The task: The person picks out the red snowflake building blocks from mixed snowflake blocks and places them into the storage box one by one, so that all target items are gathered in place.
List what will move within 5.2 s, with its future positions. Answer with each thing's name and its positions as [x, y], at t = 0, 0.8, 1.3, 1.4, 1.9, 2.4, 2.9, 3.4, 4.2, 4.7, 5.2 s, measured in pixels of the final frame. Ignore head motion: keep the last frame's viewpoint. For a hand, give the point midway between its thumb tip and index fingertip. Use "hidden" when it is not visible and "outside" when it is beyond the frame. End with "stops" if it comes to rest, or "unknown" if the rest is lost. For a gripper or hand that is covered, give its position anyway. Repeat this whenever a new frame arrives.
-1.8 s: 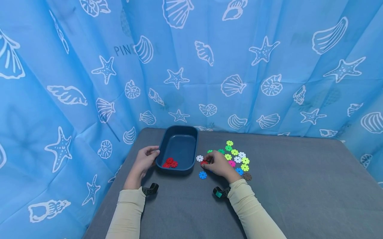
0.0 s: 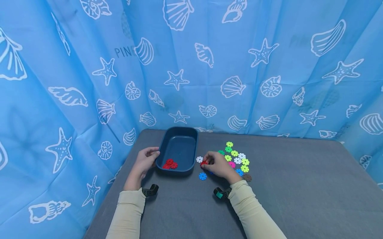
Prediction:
red snowflake block: [205, 163] [205, 159] [206, 153] [205, 153] [200, 153] [194, 155] [185, 168] stops
right hand: [207, 164] [208, 160] [208, 153] [208, 152] [205, 152] [200, 154] [199, 155] [210, 151] [230, 162] [233, 164] [233, 169]

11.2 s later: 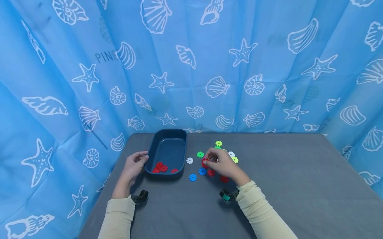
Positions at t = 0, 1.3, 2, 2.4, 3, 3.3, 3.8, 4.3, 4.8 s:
red snowflake block: [205, 162] [195, 161] [189, 160] [186, 160] [181, 161] [179, 161] [175, 171] stops
right hand: [208, 162] [199, 161] [194, 160] [191, 159] [185, 160] [184, 161] [183, 161] [186, 157] [192, 154]

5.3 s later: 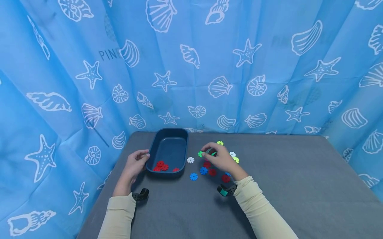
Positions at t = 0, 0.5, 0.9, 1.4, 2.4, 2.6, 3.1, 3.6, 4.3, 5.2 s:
right hand: [205, 153] [214, 155] [216, 159] [216, 165] [216, 170] [216, 170] [215, 171] [215, 172] [215, 172] [215, 169]

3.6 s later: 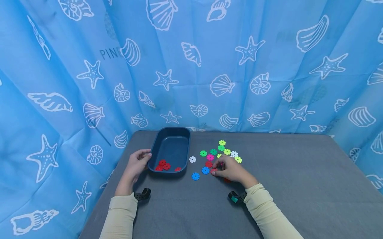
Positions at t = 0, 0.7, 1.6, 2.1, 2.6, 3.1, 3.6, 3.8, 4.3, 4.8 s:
red snowflake block: [214, 171] [215, 170] [214, 170] [213, 170] [212, 168] [208, 166] [206, 165] [204, 164] [201, 162] [197, 160]
right hand: [217, 172] [217, 172] [217, 169] [217, 167] [215, 165] [212, 164] [209, 162] [207, 161] [204, 160] [201, 158]

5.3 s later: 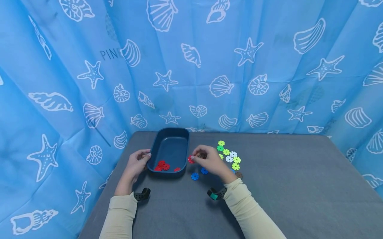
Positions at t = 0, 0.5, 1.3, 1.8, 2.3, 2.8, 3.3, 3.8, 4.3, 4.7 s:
red snowflake block: [191, 159] [183, 160] [178, 169] stops
right hand: [195, 157] [188, 158] [193, 155] [201, 151] [206, 152] [209, 155] [210, 159] [209, 162] stops

